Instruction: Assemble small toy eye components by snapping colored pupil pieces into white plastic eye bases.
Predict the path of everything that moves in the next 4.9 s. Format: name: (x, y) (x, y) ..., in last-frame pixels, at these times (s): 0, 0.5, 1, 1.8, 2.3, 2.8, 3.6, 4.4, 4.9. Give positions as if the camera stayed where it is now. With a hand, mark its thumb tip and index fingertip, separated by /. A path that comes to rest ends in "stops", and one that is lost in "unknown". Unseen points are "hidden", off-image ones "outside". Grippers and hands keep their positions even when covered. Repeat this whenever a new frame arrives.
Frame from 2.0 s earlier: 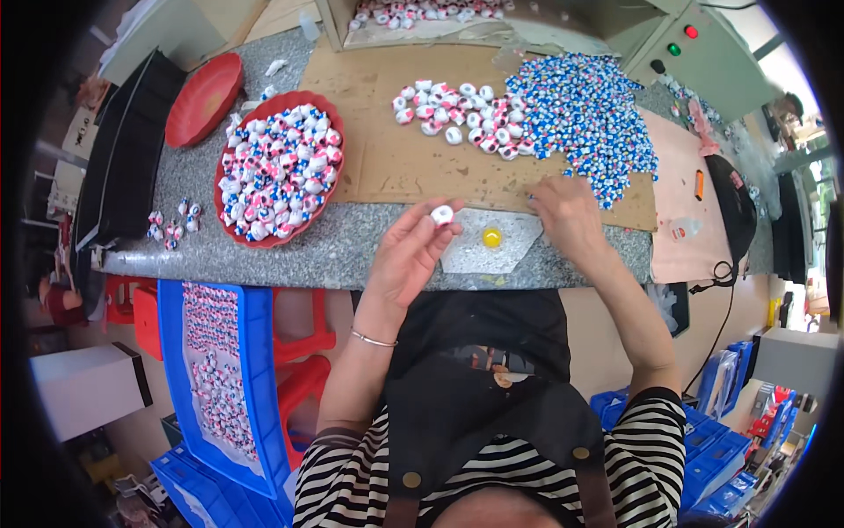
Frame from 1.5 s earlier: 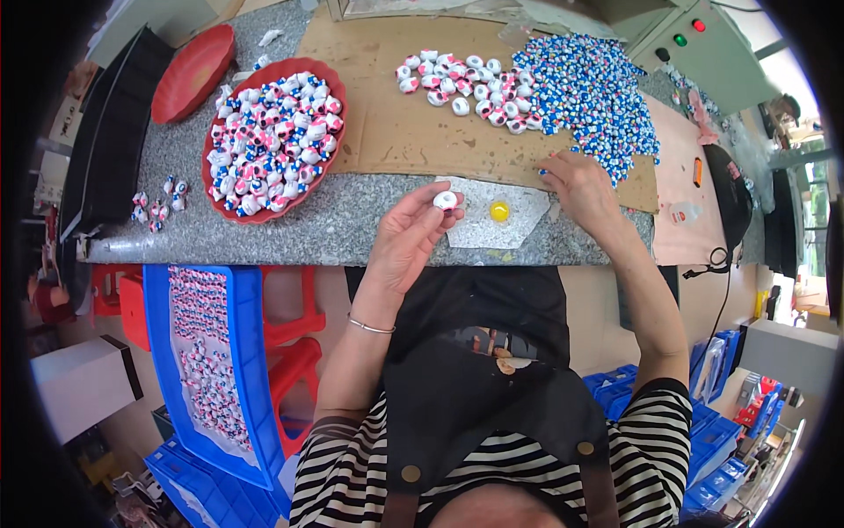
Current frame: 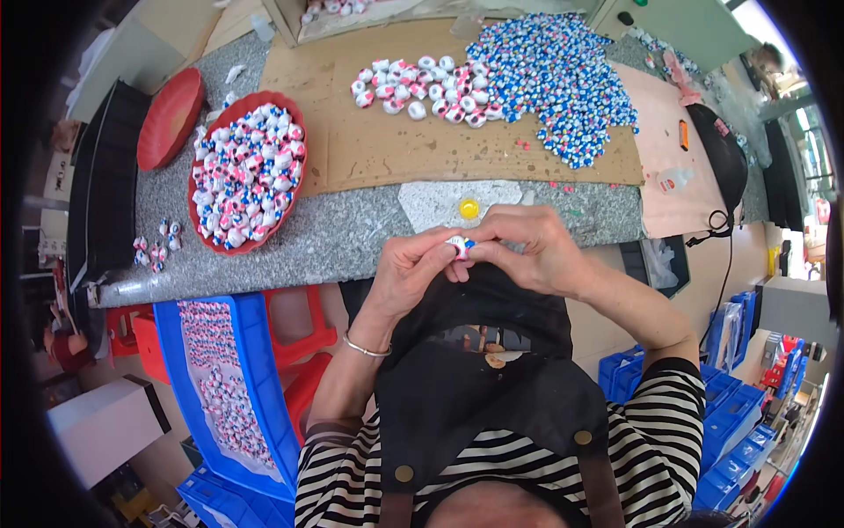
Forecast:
white and pink eye base: (455, 247) (265, 184) hidden hidden hidden hidden hidden hidden hidden
small blue pupil piece: (470, 244) (277, 187) hidden hidden hidden hidden hidden hidden hidden
white and pink eye base: (417, 110) (417, 110) (409, 149) (397, 220) (393, 221) (396, 210) (419, 211) (430, 215) (410, 206)
small blue pupil piece: hidden hidden hidden (483, 207) (476, 206) (469, 205) (464, 205) (460, 209) (474, 207)
left hand: (450, 248)/(470, 236) (273, 195)/(264, 167) (416, 124)/(413, 112) (383, 215)/(397, 199) (376, 223)/(391, 196) (385, 215)/(400, 188) (428, 228)/(416, 197) (434, 229)/(426, 201) (397, 211)/(413, 190)
right hand: (472, 253)/(465, 245) (526, 137)/(523, 128) (513, 125)/(506, 117) (492, 210)/(488, 199) (484, 215)/(475, 208) (478, 210)/(475, 202) (471, 211)/(468, 201) (467, 214)/(461, 210) (483, 214)/(479, 205)

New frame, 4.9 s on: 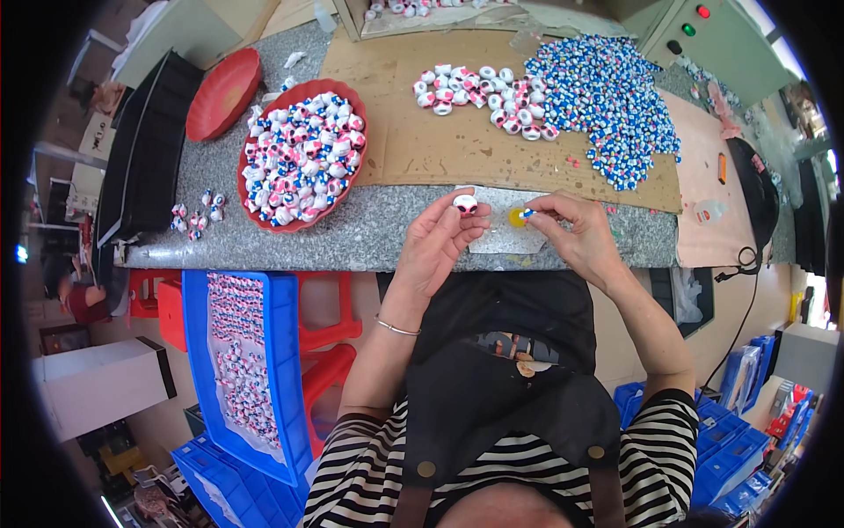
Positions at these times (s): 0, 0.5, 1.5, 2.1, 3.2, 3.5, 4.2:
white and pink eye base: (466, 205) (547, 144) hidden hidden hidden hidden hidden
small blue pupil piece: (526, 214) (558, 211) (575, 215) (540, 214) (525, 217) (530, 239) (435, 186)
white and pink eye base: hidden hidden hidden (453, 188) (505, 225) (517, 242) (424, 195)
left hand: (453, 208)/(469, 191) (542, 144)/(551, 136) (441, 126)/(434, 114) (447, 193)/(452, 172) (505, 235)/(503, 213) (515, 246)/(529, 231) (422, 204)/(426, 184)
right hand: (534, 222)/(531, 213) (558, 219)/(562, 210) (578, 224)/(579, 214) (547, 224)/(546, 213) (531, 224)/(525, 217) (538, 242)/(532, 231) (560, 208)/(553, 200)

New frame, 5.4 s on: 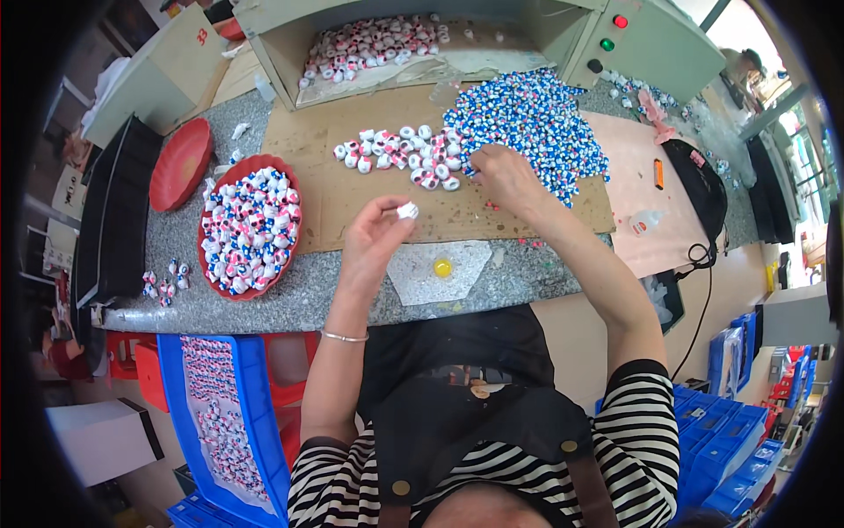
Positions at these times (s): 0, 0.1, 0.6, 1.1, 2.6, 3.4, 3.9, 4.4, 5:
white and pink eye base: (407, 211) (402, 230) (402, 247) (397, 267) (408, 256) (438, 271) (440, 299) (438, 276) (382, 262)
small blue pupil piece: hidden hidden hidden (474, 225) hidden (450, 264) (449, 298) (448, 271) (386, 249)
left hand: (411, 219)/(409, 200) (403, 237)/(401, 216) (400, 257)/(403, 235) (400, 278)/(397, 255) (413, 267)/(416, 246) (438, 279)/(432, 260) (441, 305)/(454, 291) (438, 284)/(449, 259) (382, 269)/(385, 243)
right hand: (480, 176)/(481, 168) (481, 173)/(482, 164) (471, 226)/(468, 218) (481, 232)/(478, 224) (456, 268)/(451, 260) (458, 266)/(451, 262) (459, 302)/(448, 292) (457, 273)/(446, 264) (546, 221)/(543, 212)

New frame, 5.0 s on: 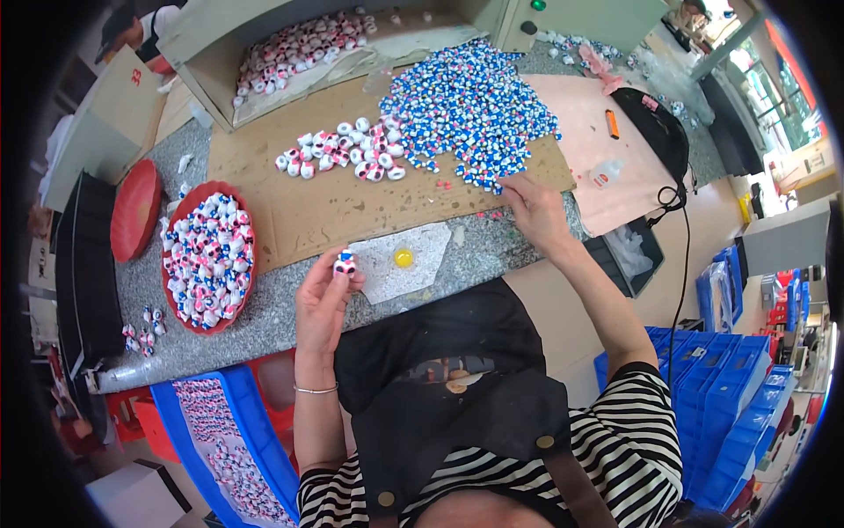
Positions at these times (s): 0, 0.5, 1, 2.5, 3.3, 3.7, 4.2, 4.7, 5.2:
white and pink eye base: hidden hidden hidden (357, 282) (411, 291) (251, 256) hidden hidden hidden
small blue pupil piece: hidden hidden hidden hidden (419, 289) (256, 244) hidden hidden hidden
white and pink eye base: hidden hidden hidden hidden hidden hidden hidden (335, 265) (352, 283)
small blue pupil piece: hidden hidden hidden hidden hidden hidden (478, 192) (441, 226) (431, 249)
left hand: (345, 275)/(343, 247) (238, 256)/(223, 230) (318, 170)/(312, 160) (366, 295)/(352, 272) (407, 292)/(425, 277) (257, 265)/(248, 243) (363, 178)/(359, 167) (339, 275)/(332, 247) (365, 295)/(349, 272)
right hand: (503, 193)/(499, 184) (495, 188)/(488, 179) (448, 210)/(440, 203) (424, 259)/(415, 253) (425, 294)/(418, 286) (501, 203)/(497, 195) (486, 200)/(483, 192) (447, 227)/(444, 220) (424, 262)/(413, 256)

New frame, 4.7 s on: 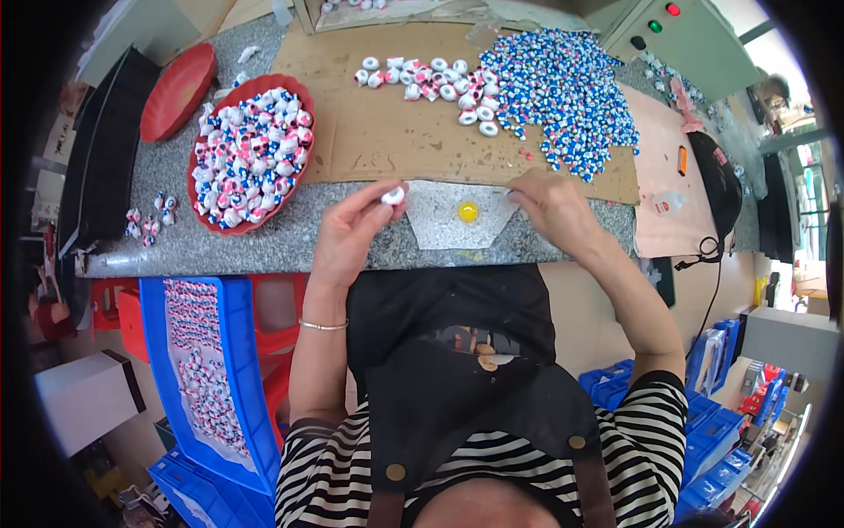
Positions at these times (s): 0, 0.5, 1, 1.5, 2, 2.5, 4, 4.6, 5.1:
white and pink eye base: (393, 197) (407, 221) (469, 241) (429, 218) hidden hidden hidden hidden hidden
small blue pupil piece: (510, 194) (498, 212) (483, 235) (444, 216) hidden hidden hidden hidden hidden
white and pink eye base: (468, 117) (468, 117) (468, 117) (468, 117) (468, 117) (449, 150) (409, 213) (456, 227) (464, 243)
small blue pupil piece: hidden hidden hidden hidden hidden (579, 178) hidden (478, 219) (475, 240)
left hand: (395, 209)/(395, 178) (416, 237)/(406, 209) (468, 252)/(478, 225) (425, 227)/(434, 209) (392, 137)/(392, 126) (453, 160)/(457, 132) (412, 230)/(407, 198) (454, 240)/(454, 214) (459, 245)/(478, 234)
right hand: (516, 197)/(515, 189) (484, 223)/(475, 214) (490, 239)/(482, 230) (514, 224)/(510, 209) (587, 190)/(589, 181) (581, 185)/(581, 176) (487, 220)/(473, 210) (486, 220)/(481, 221) (481, 247)/(477, 239)

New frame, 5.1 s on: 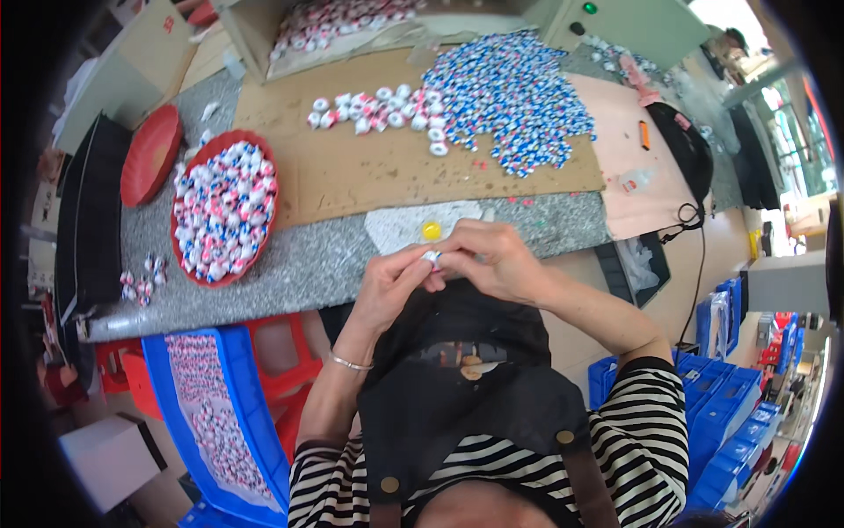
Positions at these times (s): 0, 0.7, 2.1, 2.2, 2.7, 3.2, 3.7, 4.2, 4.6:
white and pink eye base: (439, 149) (439, 149) (376, 237) (371, 237) (375, 247) (396, 236) (429, 261) (423, 239) (222, 206)
small blue pupil piece: hidden hidden (459, 189) (447, 217) (440, 220) (433, 224) (440, 256) (433, 236) (228, 197)
left hand: (426, 261)/(443, 248) (408, 170)/(399, 158) (391, 249)/(379, 220) (382, 251)/(372, 219) (373, 258)/(372, 232) (405, 250)/(394, 225) (429, 263)/(440, 243) (414, 242)/(430, 220) (228, 214)/(221, 193)
right hand: (444, 260)/(440, 253) (521, 180)/(521, 171) (466, 195)/(459, 186) (457, 218)/(451, 209) (445, 233)/(439, 226) (443, 229)/(438, 220) (448, 253)/(439, 245) (442, 240)/(432, 230) (524, 185)/(521, 180)

